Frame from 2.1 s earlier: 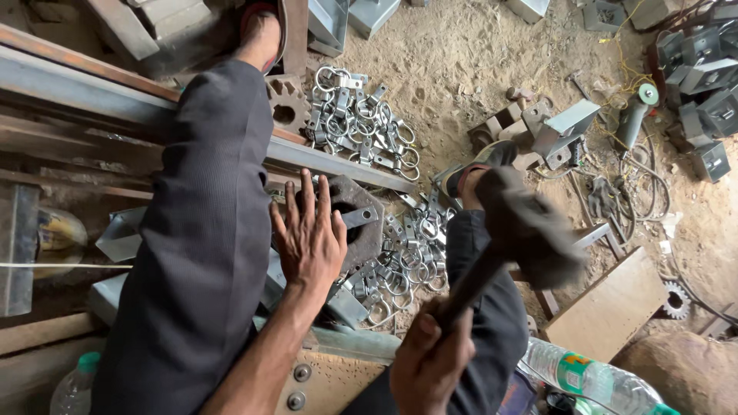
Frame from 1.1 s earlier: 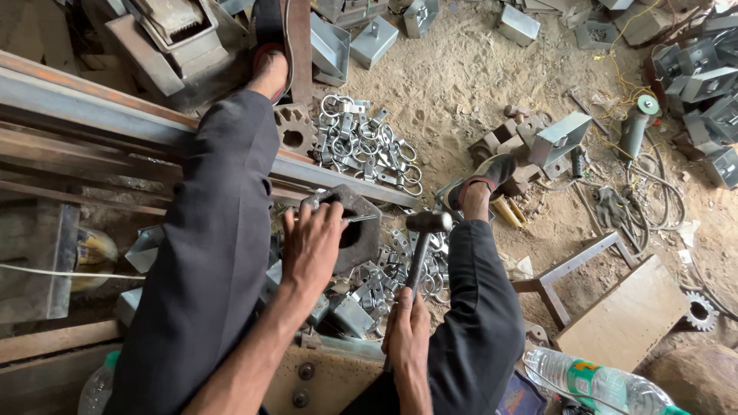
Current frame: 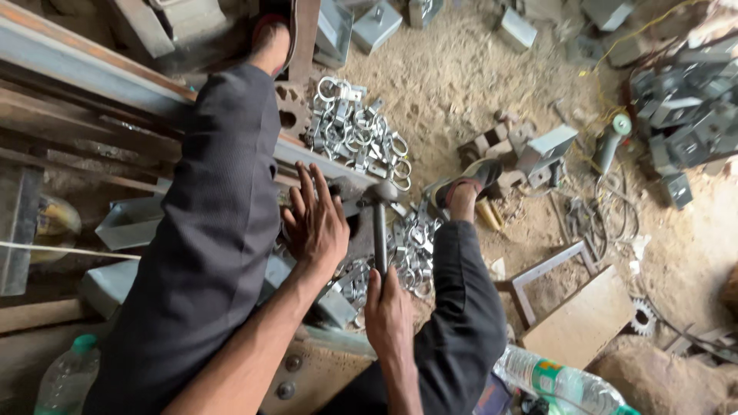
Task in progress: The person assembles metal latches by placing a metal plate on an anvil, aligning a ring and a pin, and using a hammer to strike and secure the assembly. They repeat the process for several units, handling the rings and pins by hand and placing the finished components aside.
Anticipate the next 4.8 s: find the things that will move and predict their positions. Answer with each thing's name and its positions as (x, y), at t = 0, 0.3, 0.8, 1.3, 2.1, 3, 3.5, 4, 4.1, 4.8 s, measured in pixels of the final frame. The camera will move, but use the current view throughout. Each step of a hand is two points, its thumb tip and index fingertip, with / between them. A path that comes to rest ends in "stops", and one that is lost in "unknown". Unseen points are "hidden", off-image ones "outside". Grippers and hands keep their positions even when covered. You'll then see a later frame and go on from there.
ball-peen hammer: (381, 231) (400, 244) (388, 246) (360, 253) (359, 240) stops
metal latch plate with ring: (334, 207) (337, 211) (374, 179) (381, 205) (383, 243) (352, 218) (356, 208) (371, 214) (367, 211) (359, 193)
left hand: (338, 196)/(312, 164) (350, 216)/(324, 185) (374, 185)/(367, 201) (383, 209)/(364, 216) (386, 255)/(374, 250) (361, 164)/(365, 199) (376, 170)/(367, 180) (391, 203)/(375, 182) (383, 192)/(371, 185) (366, 167)/(367, 166)
right hand: (381, 270)/(381, 277) (393, 283)/(383, 298) (385, 278)/(374, 301) (374, 265)/(354, 283) (386, 259)/(383, 251) (413, 261)/(390, 245) (415, 262)/(395, 249) (414, 256)/(386, 252) (402, 257)/(384, 253) (352, 250)/(345, 253)

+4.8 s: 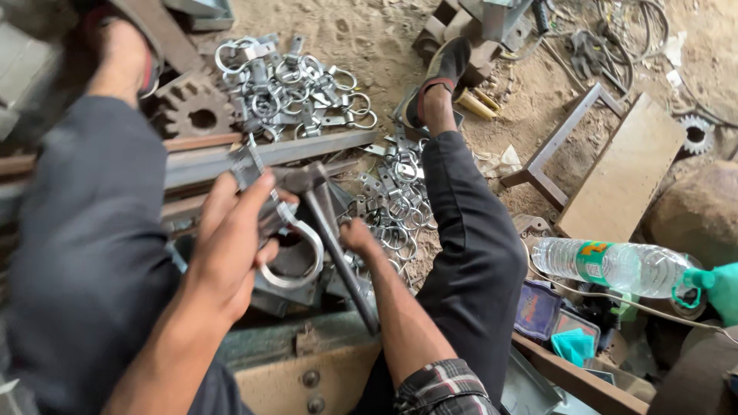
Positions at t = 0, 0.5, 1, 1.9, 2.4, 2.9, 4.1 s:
metal latch plate with ring: (272, 213) (261, 201) (258, 200) (256, 213) (253, 212) (281, 191) (304, 281)
tan cardboard strip: hidden hidden hidden hidden (326, 235) (344, 223) (359, 197)
left hand: (264, 180)/(267, 176) (241, 167)/(254, 167) (236, 169)/(248, 162) (235, 178)/(244, 168) (233, 174)/(241, 166) (271, 156)/(280, 156) (304, 215)/(330, 249)
right hand: (342, 226)/(338, 231) (332, 233)/(329, 235) (329, 230)/(331, 230) (338, 226)/(343, 220) (345, 208)/(345, 208) (355, 214)/(362, 211) (380, 190)/(364, 181)

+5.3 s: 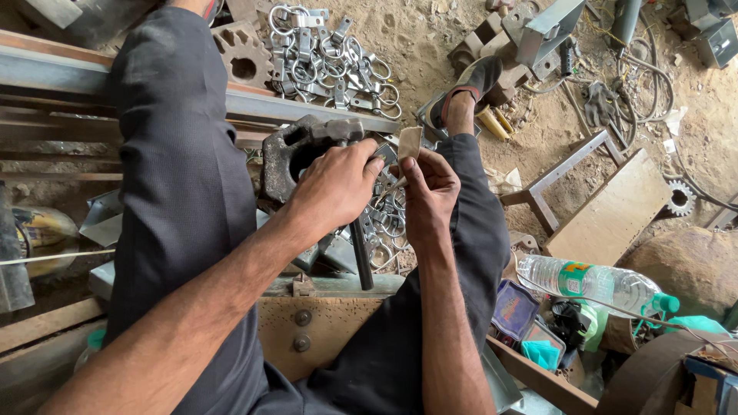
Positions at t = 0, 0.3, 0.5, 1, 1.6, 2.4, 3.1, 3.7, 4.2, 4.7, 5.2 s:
metal latch plate with ring: (376, 164) (377, 164) (376, 162) (379, 158) (378, 161) (372, 148) (368, 185) (370, 183) (371, 186) (375, 183) (379, 180)
tan cardboard strip: (408, 148) (407, 145) (408, 146) (405, 147) (404, 152) (386, 165) (417, 185) stops
left hand: (381, 161)/(372, 154) (381, 162)/(372, 154) (381, 161)/(372, 152) (380, 155)/(371, 147) (382, 158)/(369, 159) (368, 138)/(368, 134) (373, 147)/(387, 161) (376, 146)/(392, 160) (377, 146)/(396, 152) (383, 152)/(403, 157) (387, 155)/(397, 167)
right hand: (409, 162)/(410, 149) (408, 162)/(409, 148) (408, 163)/(408, 149) (403, 163)/(403, 151) (403, 162)/(398, 158) (384, 172)/(383, 171) (408, 177)/(409, 191) (402, 179)/(403, 192) (399, 177)/(400, 184) (403, 174)/(403, 174) (403, 176)/(404, 174)

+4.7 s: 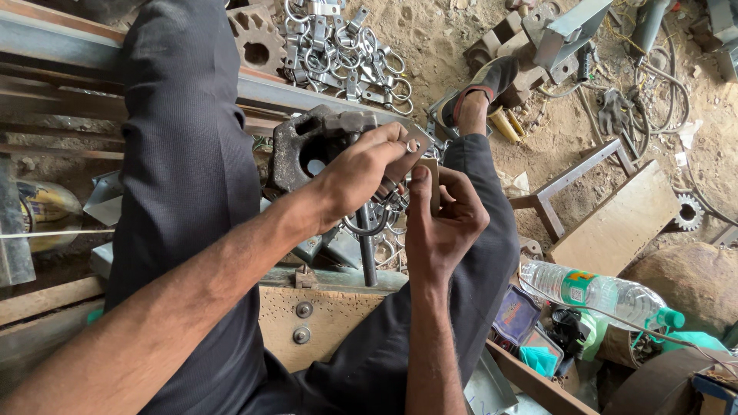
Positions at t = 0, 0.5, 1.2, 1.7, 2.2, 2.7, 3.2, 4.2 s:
metal latch plate with ring: (390, 179) (395, 175) (401, 168) (403, 164) (394, 168) (406, 177) (417, 184) (430, 214)
tan cardboard strip: (429, 182) (429, 182) (423, 176) (426, 170) (480, 225) (492, 198) (454, 267) (428, 243)
left hand: (401, 146)/(420, 153) (405, 150)/(414, 163) (400, 144)/(395, 158) (401, 147)/(395, 161) (397, 163)/(391, 172) (418, 191)/(409, 175) (427, 200)/(411, 156) (446, 245)/(432, 190)
right hand: (421, 171)/(420, 171) (420, 173)/(421, 170) (417, 171)/(413, 170) (423, 172)/(418, 171) (549, 167)/(535, 165) (524, 207)/(527, 172) (458, 245)/(470, 230) (450, 218)/(459, 202)

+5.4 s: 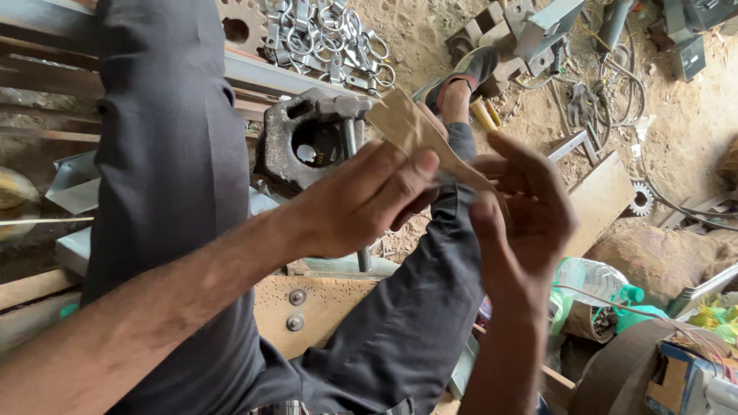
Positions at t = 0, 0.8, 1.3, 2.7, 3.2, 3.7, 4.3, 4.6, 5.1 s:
metal latch plate with ring: (432, 184) (385, 192) (400, 187) (504, 308) (532, 319) (532, 326) (548, 330) (534, 323) (532, 321)
tan cardboard strip: (438, 148) (394, 114) (399, 116) (522, 293) (556, 323) (548, 334) (573, 346) (563, 332) (558, 325)
left hand: (424, 166)/(405, 208) (408, 117)/(412, 143) (411, 128)/(402, 137) (508, 301)/(506, 293) (527, 318)/(541, 309) (521, 327)/(531, 319) (552, 336)/(557, 326) (540, 326)/(545, 317) (535, 323)/(543, 313)
right hand: (468, 197)/(488, 154) (416, 188)/(387, 183) (406, 193)/(397, 181) (543, 304)/(536, 303) (551, 324)/(547, 310) (543, 334)/(541, 322) (567, 341)/(558, 330) (556, 329)/(552, 318) (561, 324)/(551, 317)

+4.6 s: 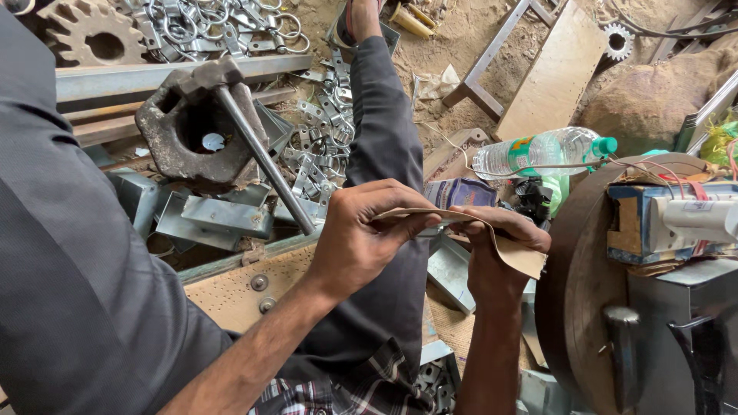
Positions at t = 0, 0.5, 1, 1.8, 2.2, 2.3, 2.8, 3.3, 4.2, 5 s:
ball-peen hammer: (248, 136) (248, 136) (248, 136) (248, 136) (248, 136) (248, 136) (285, 130) (241, 170) (248, 144) (283, 137)
metal latch plate with ring: (441, 225) (440, 223) (430, 222) (417, 180) (267, 171) (236, 189) (213, 192) (220, 192) (228, 190) (224, 178)
tan cardboard strip: (470, 221) (465, 217) (457, 203) (460, 145) (288, 97) (235, 129) (212, 142) (199, 155) (213, 150) (210, 125)
left hand: (435, 225)/(435, 214) (431, 223)/(434, 211) (431, 208)/(432, 196) (412, 195)/(415, 155) (259, 187)/(258, 148) (225, 198)/(228, 162) (243, 197)/(193, 194) (246, 199)/(198, 201) (254, 201)/(205, 202) (231, 190)/(230, 178)
right hand: (471, 221)/(472, 212) (475, 214)/(472, 211) (470, 206)/(465, 200) (484, 156)/(473, 152) (347, 150)/(331, 148) (286, 159)/(282, 158) (295, 168)/(291, 178) (282, 219)/(284, 171) (286, 212)/(286, 157) (301, 196)/(314, 148)

